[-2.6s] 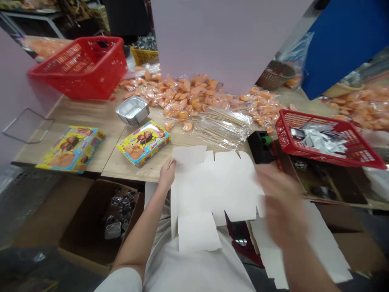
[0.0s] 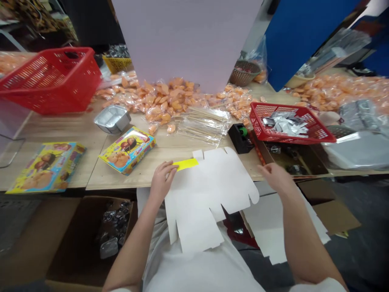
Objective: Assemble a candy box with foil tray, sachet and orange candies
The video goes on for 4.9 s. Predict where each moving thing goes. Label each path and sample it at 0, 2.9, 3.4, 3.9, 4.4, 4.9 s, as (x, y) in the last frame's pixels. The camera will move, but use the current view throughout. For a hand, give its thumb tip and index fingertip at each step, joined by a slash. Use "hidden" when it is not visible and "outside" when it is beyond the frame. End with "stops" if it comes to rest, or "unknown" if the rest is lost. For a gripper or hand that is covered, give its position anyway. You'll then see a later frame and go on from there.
white and yellow cardboard candy box: (207, 193) (208, 169) (206, 167) (204, 164) (203, 159) (200, 166)
left hand: (175, 169)/(179, 167) (166, 165)/(169, 162) (161, 163)/(164, 162) (160, 162)/(163, 154) (182, 212)/(179, 211) (172, 202)/(171, 198)

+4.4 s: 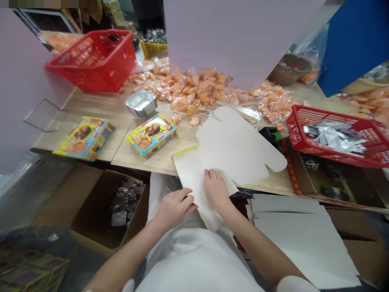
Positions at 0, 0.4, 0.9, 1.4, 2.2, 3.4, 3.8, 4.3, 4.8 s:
white and yellow cardboard candy box: (224, 158) (219, 165) (236, 171) (221, 165) (216, 151) (209, 149) (202, 149) (192, 148) (192, 142)
left hand: (194, 205)/(190, 204) (185, 194)/(185, 190) (179, 197)/(194, 190) (180, 195)/(195, 188) (187, 175)/(191, 170) (187, 180)/(185, 177) (187, 179)/(185, 180) (194, 186)/(192, 183) (206, 181)/(208, 166)
right hand: (208, 181)/(206, 171) (208, 186)/(204, 175) (225, 218)/(228, 215) unknown

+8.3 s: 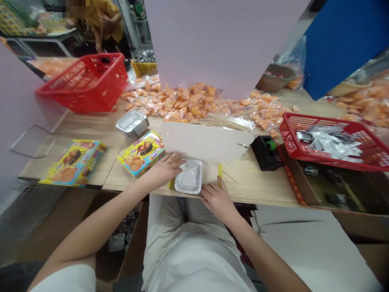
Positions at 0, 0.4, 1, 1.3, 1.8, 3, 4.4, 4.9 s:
white and yellow cardboard candy box: (202, 156) (194, 153) (189, 154) (192, 153) (193, 155) (183, 154) (195, 161) (193, 165)
small dark round packet: hidden hidden hidden (265, 174) (210, 179) stops
left hand: (177, 172)/(184, 173) (190, 194)/(193, 183) (191, 192)/(192, 181) (190, 192)/(192, 182) (190, 191)/(191, 183) (188, 189)/(191, 181) (186, 192)/(192, 183) unknown
right hand: (203, 196)/(201, 193) (215, 190)/(214, 181) (340, 195)/(335, 190) (272, 175)/(268, 167) (258, 160)/(253, 157) (339, 143)/(344, 144) (220, 167)/(215, 165) (256, 123)/(261, 112)

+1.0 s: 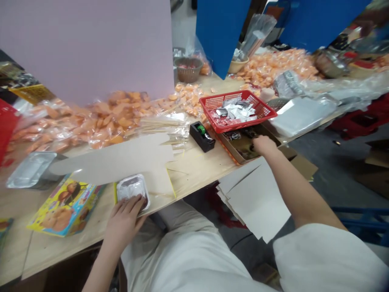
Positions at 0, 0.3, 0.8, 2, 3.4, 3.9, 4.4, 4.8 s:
white and yellow cardboard candy box: (134, 172) (136, 169) (138, 171) (127, 175) (143, 176) (144, 181) (145, 185) (141, 175)
small dark round packet: hidden (198, 160) (164, 186) stops
right hand: (253, 147)/(250, 145) (200, 159)/(196, 153) (185, 152)/(183, 151) (240, 110)/(243, 110) (162, 173)/(158, 172) (187, 115)/(187, 104) (186, 105)/(189, 102) (190, 88)/(188, 85)

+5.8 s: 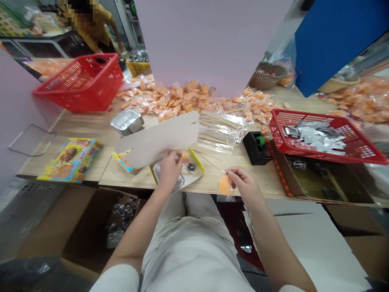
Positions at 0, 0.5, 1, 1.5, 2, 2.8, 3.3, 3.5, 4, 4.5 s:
white and yellow cardboard candy box: (167, 152) (167, 152) (170, 153) (168, 152) (178, 154) (181, 153) (177, 155) (178, 160) stops
wrapped orange candy: (225, 185) (214, 166) (194, 170) (192, 174) (190, 178) stops
wrapped orange candy: hidden hidden hidden hidden hidden hidden hidden hidden (167, 115) (139, 103)
left hand: (181, 158)/(180, 156) (184, 162)/(185, 160) (181, 188)/(177, 180) (179, 195)/(175, 182) (170, 194)/(170, 183) (177, 202)/(179, 178) (159, 181)/(161, 167) (133, 140)/(135, 137) (162, 117)/(168, 110) (132, 100)/(141, 105)
right hand: (229, 171)/(226, 173) (223, 168)/(223, 169) (207, 180)/(195, 175) (182, 164)/(176, 158) (189, 165)/(185, 167) (189, 181)/(184, 174) (197, 179)/(193, 171) (206, 175)/(200, 167) (208, 173)/(201, 166) (209, 172)/(202, 166)

